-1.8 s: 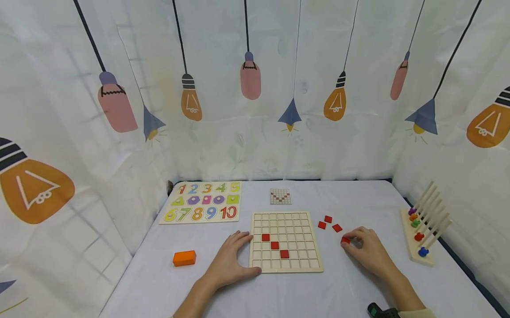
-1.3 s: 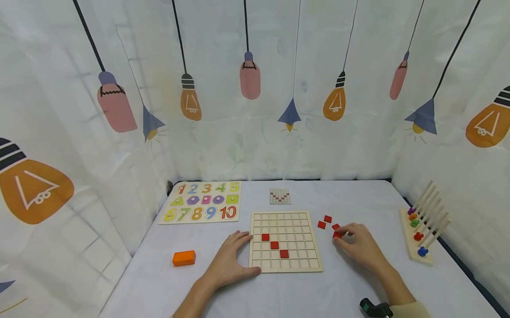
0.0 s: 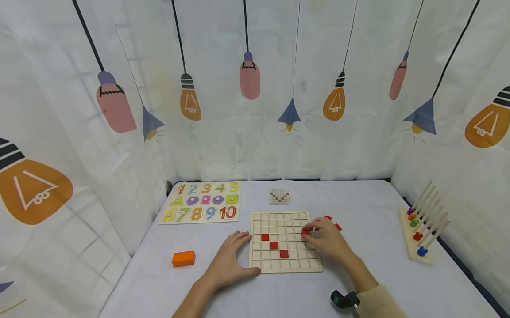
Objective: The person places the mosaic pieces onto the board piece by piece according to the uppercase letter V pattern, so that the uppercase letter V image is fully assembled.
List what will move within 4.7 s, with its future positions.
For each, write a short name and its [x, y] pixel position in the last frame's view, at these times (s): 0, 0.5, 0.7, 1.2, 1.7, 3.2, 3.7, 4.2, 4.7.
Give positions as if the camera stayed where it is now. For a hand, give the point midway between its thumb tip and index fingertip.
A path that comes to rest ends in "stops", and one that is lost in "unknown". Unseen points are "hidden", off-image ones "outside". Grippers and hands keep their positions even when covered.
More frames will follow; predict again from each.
red square mosaic tile: [306, 232] [293, 231] [289, 231] [281, 229] [269, 229] [257, 228] stops
right hand: [297, 237] [283, 236] [280, 236] [271, 234] [259, 232] [246, 233] [246, 232] [254, 230] [268, 228]

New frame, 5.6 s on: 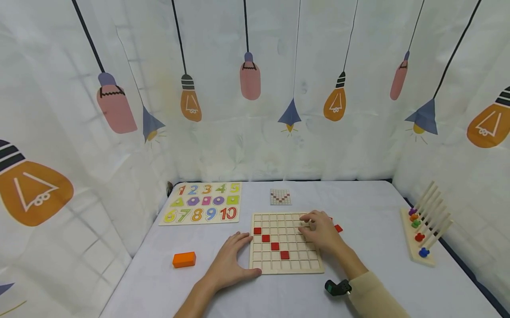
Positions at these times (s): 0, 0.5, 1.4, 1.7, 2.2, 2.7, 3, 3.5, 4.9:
red square mosaic tile: [322, 226] [322, 226] [324, 226] [324, 226] [324, 226] [318, 228] [314, 231] [307, 236] [293, 244]
right hand: [292, 227] [303, 226] [316, 228] [316, 229] [316, 228] [311, 231] [305, 235] [297, 240] [281, 250]

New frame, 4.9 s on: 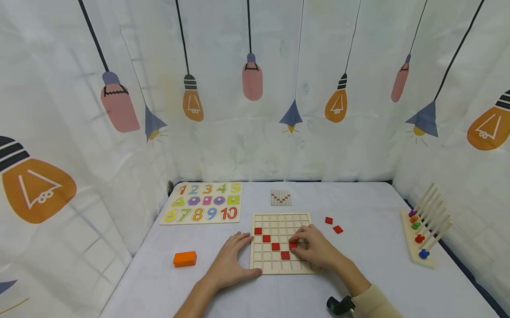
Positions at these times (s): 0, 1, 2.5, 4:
right hand: [282, 250] [292, 244] [322, 233] [330, 235]

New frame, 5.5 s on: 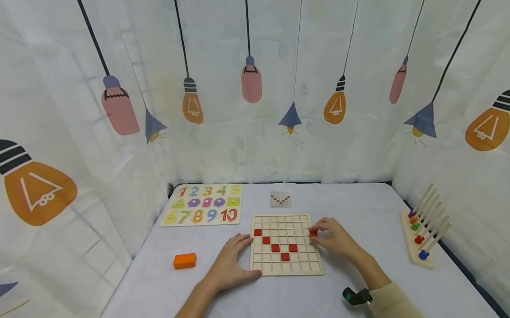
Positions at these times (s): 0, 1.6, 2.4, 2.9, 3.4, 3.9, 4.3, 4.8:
red square mosaic tile: [313, 233] [300, 238] stops
right hand: [304, 238] [289, 242] [297, 236] [306, 231] [314, 227] [319, 224] stops

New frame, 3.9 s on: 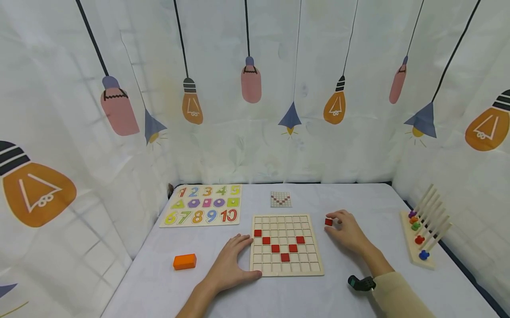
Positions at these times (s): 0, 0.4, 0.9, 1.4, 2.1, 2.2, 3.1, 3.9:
red square mosaic tile: [328, 222] [328, 222] [328, 221] [329, 220] [322, 221] [322, 221] [309, 229] [307, 231]
right hand: [319, 224] [321, 224] [321, 225] [321, 225] [315, 225] [313, 226] [301, 233] [298, 235]

